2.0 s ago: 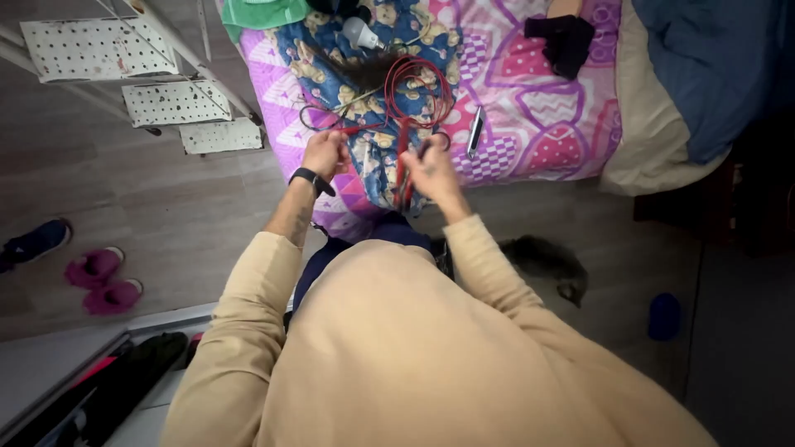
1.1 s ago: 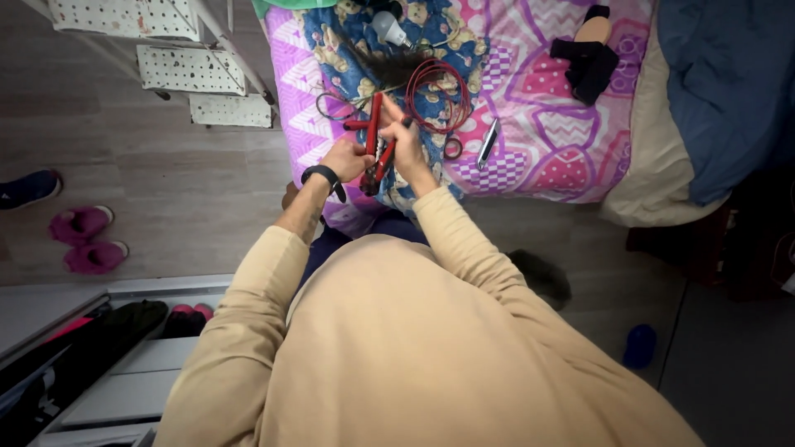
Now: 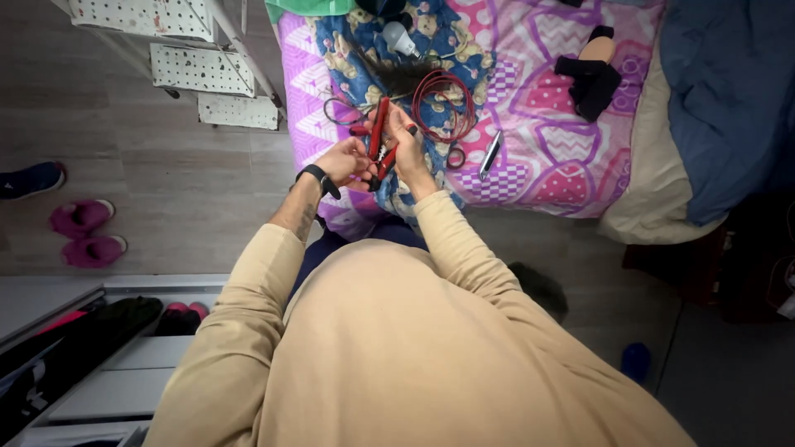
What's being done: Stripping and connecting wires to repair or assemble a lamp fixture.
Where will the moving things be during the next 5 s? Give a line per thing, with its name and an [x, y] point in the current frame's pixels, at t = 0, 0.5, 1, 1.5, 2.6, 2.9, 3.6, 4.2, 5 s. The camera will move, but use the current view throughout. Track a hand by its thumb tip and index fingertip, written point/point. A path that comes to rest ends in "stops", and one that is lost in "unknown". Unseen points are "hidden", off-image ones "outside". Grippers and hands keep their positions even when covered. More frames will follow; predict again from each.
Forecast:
red-handled wire stripper: [381, 149] [382, 145] [380, 147] [380, 144] [439, 130] [526, 96] stops
black conical lamp canopy with blue wire: [380, 5] [380, 5] [380, 5] [380, 5] [380, 5] [380, 5] outside outside outside
short red wire: hidden hidden hidden hidden [345, 135] [336, 118] [329, 106] [298, 124] hidden
left hand: [366, 161]/[365, 153] [367, 162]/[369, 154] [365, 162]/[369, 154] [372, 167]/[372, 157] [344, 136]/[352, 133] [336, 114]/[340, 116] [328, 111]/[336, 109] [309, 129]/[309, 124] [292, 148]/[305, 131]
right hand: [397, 109]/[377, 102] [397, 103]/[379, 109] [399, 103]/[374, 103] [402, 103]/[382, 109] [498, 111]/[478, 76] [475, 99]/[533, 71] [395, 25]/outside [370, 15]/[379, 13] [299, 172]/[274, 141]

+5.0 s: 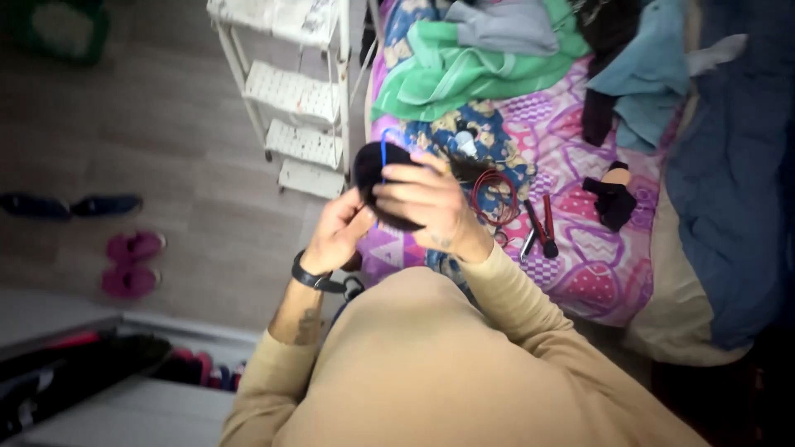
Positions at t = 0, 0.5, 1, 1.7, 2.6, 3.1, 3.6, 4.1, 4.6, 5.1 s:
black conical lamp canopy with blue wire: [388, 184] [392, 193] [356, 213] [340, 203] [369, 224] [373, 232] [382, 237] [386, 241] [383, 249] [375, 245]
short red wire: hidden hidden [413, 242] [477, 206] [430, 238] [481, 231] [446, 240] [409, 242] [404, 244] hidden
left hand: [374, 210]/[384, 199] [388, 236]/[386, 195] [374, 253]/[373, 210] [378, 235]/[375, 202] [322, 249]/[391, 202] [377, 263]/[396, 224] [368, 264]/[403, 220] [383, 270]/[412, 219] [386, 277]/[407, 211] [392, 275]/[410, 213]
right hand: [397, 225]/[383, 199] [386, 244]/[378, 196] [407, 245]/[394, 241] [464, 209]/[450, 197] [399, 215]/[423, 218] [493, 226]/[491, 210] [466, 244]/[464, 238] [436, 262]/[413, 244] [431, 277]/[409, 239] [433, 267]/[410, 237]

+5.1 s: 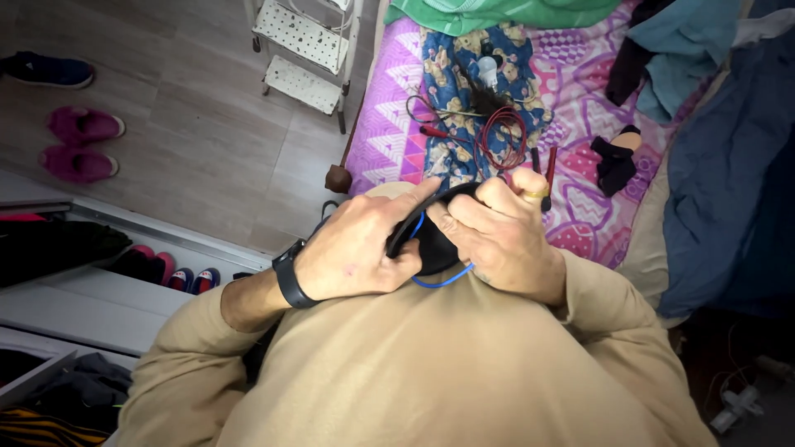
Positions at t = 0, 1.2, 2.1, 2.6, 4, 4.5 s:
left hand: [408, 246]/[432, 177] [401, 240]/[425, 185] [409, 234]/[431, 176] [407, 236]/[433, 180] [418, 243]/[436, 206] [426, 241]/[441, 208]
right hand: [451, 239]/[430, 204] [444, 238]/[428, 200] [441, 214]/[419, 191] [439, 229]/[425, 202] [449, 219]/[431, 193] [445, 229]/[426, 204]

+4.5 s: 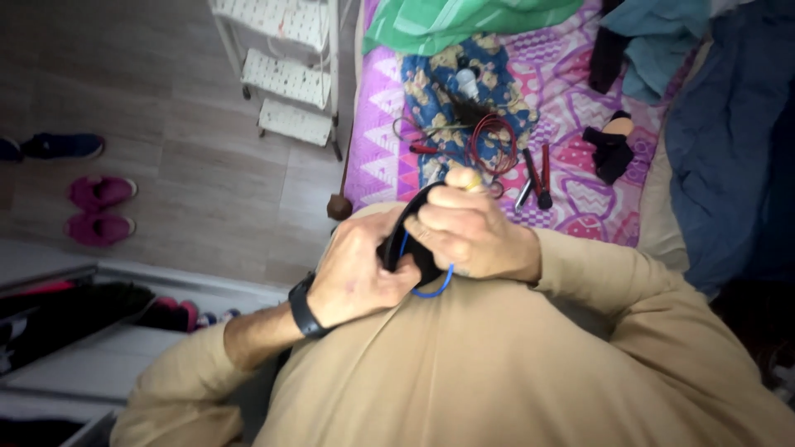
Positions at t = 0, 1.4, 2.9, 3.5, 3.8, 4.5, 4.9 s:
black conical lamp canopy with blue wire: [415, 238] [385, 217] [410, 128] [409, 129] [418, 150] [423, 171] [427, 192]
short red wire: hidden [417, 210] [394, 96] [406, 106] [404, 132] [443, 159] [459, 175]
left hand: [407, 257]/[419, 224] [369, 233]/[378, 220] [404, 165]/[404, 170] [404, 183]/[406, 185] [409, 191]/[410, 172] [404, 179]/[391, 185] [389, 205]/[379, 202]
right hand: [427, 243]/[404, 221] [435, 226]/[425, 196] [449, 147]/[412, 99] [459, 137]/[404, 111] [418, 208]/[436, 133] [419, 169]/[444, 158] [445, 182]/[469, 175]

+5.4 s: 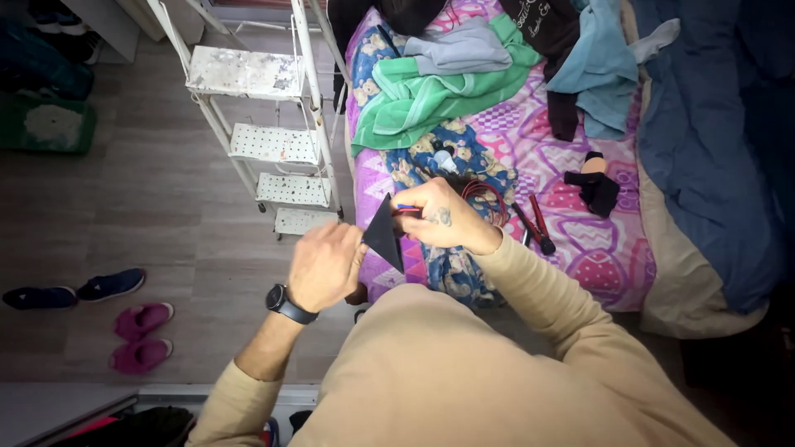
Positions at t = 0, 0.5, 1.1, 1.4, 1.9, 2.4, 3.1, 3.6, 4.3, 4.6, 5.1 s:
black conical lamp canopy with blue wire: [383, 232] [310, 161] [319, 168] [305, 168] [331, 158] [368, 177] [378, 191] [378, 191] [374, 205] [374, 206] [377, 212]
short red wire: [405, 212] [273, 152] [286, 177] [277, 195] [286, 144] [342, 168] [354, 156] [358, 179] [350, 200] [351, 199] [353, 207]
left hand: [366, 247]/[355, 245] [326, 189]/[346, 179] [326, 202]/[354, 177] [327, 201]/[342, 184] [337, 199]/[347, 193] [364, 211]/[374, 208] [367, 218]/[378, 216] [370, 223]/[378, 224] [336, 192]/[374, 176] [339, 190]/[387, 189] [340, 196]/[386, 188]
right hand: [398, 222]/[394, 218] [385, 180]/[373, 188] [359, 202]/[343, 206] [358, 198]/[355, 181] [354, 216]/[348, 201] [376, 183]/[378, 174] [383, 184]/[369, 165] [382, 190]/[400, 181] [371, 193]/[383, 200] [373, 189]/[374, 195] [375, 192]/[363, 191]

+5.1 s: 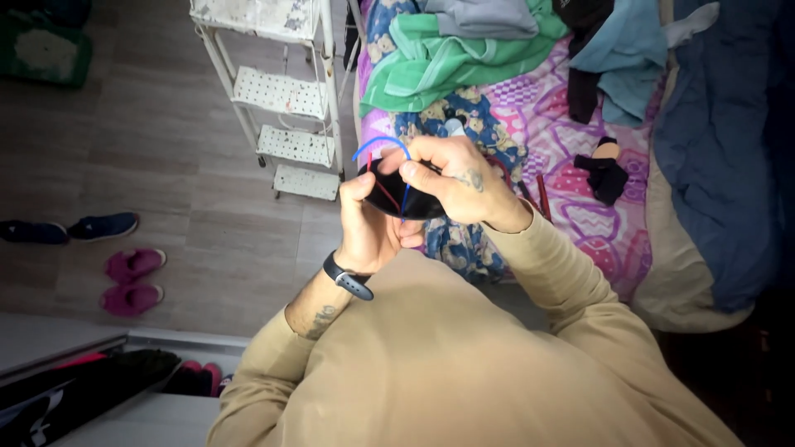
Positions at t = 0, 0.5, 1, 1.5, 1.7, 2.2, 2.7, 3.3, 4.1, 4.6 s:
black conical lamp canopy with blue wire: [402, 189] [421, 191] [425, 181] [420, 177] [404, 178] [408, 204] [395, 213] [398, 230] [396, 231] [380, 231]
short red wire: [378, 183] [405, 189] [414, 156] [409, 168] [377, 158] [390, 182] [377, 189] [388, 210] [382, 214] [373, 239]
left hand: [365, 170]/[413, 164] [416, 249]/[425, 182] [410, 207]/[419, 223] [397, 204]/[411, 221] [384, 207]/[398, 222] [392, 238]/[408, 229] [371, 227]/[361, 247] [370, 240]/[376, 249] [372, 244]/[382, 248] [319, 237]/[315, 219]
right hand: [402, 168]/[390, 166] [409, 206]/[407, 190] [413, 172]/[413, 166] [429, 137]/[421, 136] [448, 127]/[434, 124] [434, 143]/[455, 140] [443, 174]/[445, 169] [442, 213]/[454, 216] [421, 218]/[415, 221] [395, 240]/[391, 235]

